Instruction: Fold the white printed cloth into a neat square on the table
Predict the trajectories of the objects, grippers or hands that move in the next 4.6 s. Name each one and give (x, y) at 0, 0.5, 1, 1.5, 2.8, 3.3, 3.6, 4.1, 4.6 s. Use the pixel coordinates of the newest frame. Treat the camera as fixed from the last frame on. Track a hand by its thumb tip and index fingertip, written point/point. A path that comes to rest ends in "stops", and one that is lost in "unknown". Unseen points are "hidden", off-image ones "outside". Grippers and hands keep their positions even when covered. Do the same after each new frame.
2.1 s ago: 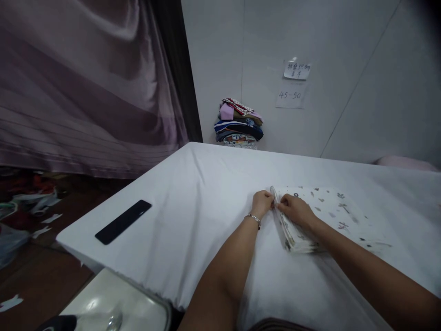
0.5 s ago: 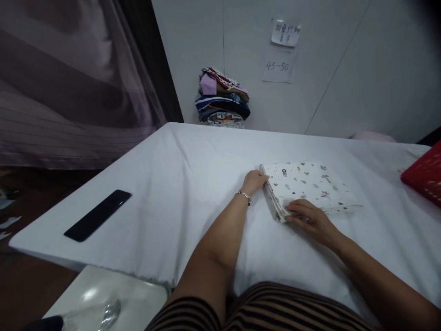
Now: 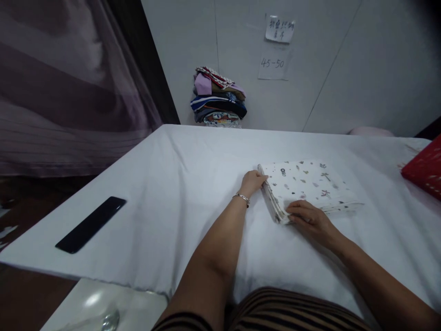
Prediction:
right hand: (293, 217)/(286, 213) (288, 220)/(282, 214) (286, 215)/(284, 217) (288, 218)/(285, 217) (287, 223)/(283, 215) (286, 220)/(284, 215) (289, 220)/(286, 216) (287, 227)/(282, 217) (288, 223)/(283, 216)

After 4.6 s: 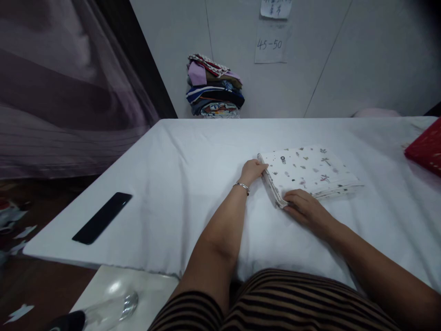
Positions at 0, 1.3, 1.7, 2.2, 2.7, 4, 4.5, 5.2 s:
left hand: (268, 166)/(263, 169) (266, 166)/(262, 170) (266, 166)/(262, 170) (260, 163)/(261, 169) (254, 163)/(252, 155) (276, 163)/(279, 158) (316, 187)/(317, 181) (331, 203)/(332, 184)
right hand: (287, 208)/(283, 202) (285, 207)/(282, 205) (285, 209)/(282, 206) (284, 208)/(279, 201) (285, 209)/(277, 201) (284, 206)/(273, 199) (364, 180)/(360, 183) (347, 177)/(361, 186)

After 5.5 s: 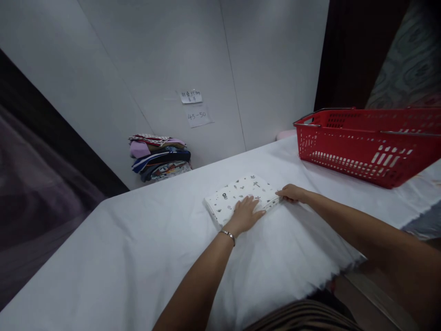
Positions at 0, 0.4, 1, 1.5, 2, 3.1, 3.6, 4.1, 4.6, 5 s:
white printed cloth: (240, 200) (242, 203) (243, 202) (243, 206) (247, 208) (241, 203) (236, 203) stops
left hand: (264, 213)/(260, 202) (261, 223)/(254, 205) (249, 217)/(241, 205) (244, 209)/(236, 199) (229, 203)/(219, 196) (212, 195)/(202, 191) (267, 208)/(264, 203) (268, 207)/(269, 201) stops
right hand: (275, 193)/(284, 198) (266, 191)/(264, 182) (254, 193)/(251, 185) (250, 191)/(249, 182) (245, 188)/(245, 179) (254, 188)/(259, 180) (276, 201)/(275, 195) (279, 209)/(273, 194) (277, 207)/(272, 199) (276, 205)/(271, 200)

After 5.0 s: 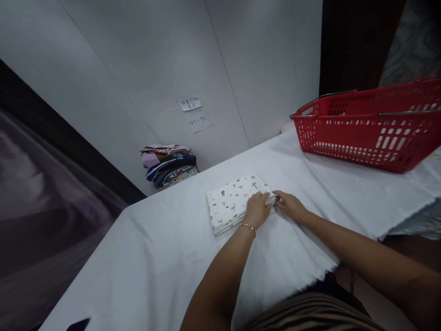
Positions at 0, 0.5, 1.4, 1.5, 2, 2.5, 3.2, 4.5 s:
left hand: (269, 205)/(270, 195) (270, 203)/(270, 195) (273, 198)/(275, 196) (273, 198)/(275, 197) (270, 205)/(274, 202) (211, 234)/(214, 229) (216, 233)/(218, 235) (219, 238)/(220, 237)
right hand: (276, 201)/(271, 196) (278, 200)/(275, 199) (278, 201)/(276, 195) (278, 201)/(275, 194) (276, 204)/(273, 196) (278, 204)/(275, 198) (220, 229)/(221, 231) (221, 232)/(222, 232)

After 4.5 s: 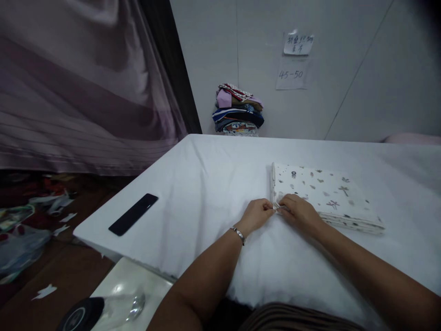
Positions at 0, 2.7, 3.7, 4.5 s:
white printed cloth: (322, 196) (341, 204) (337, 201) (336, 205)
left hand: (274, 211)/(274, 211) (298, 205)/(288, 197) (304, 209)/(294, 207) (299, 206)/(292, 205)

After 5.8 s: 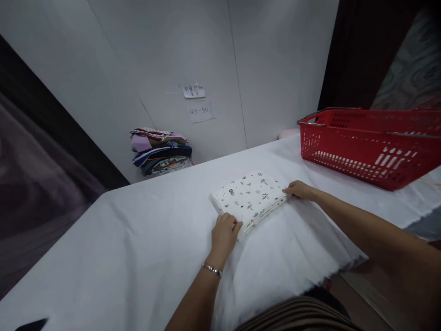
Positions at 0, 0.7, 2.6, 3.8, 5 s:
white printed cloth: (249, 200) (250, 200) (251, 198) (255, 202) (260, 197)
left hand: (240, 222)/(238, 227) (241, 236)/(244, 228) (256, 221)/(259, 219) (217, 207)/(220, 196) (224, 213)/(228, 206)
right hand: (282, 190)/(289, 195) (281, 190)/(286, 191) (289, 198)/(282, 199) unknown

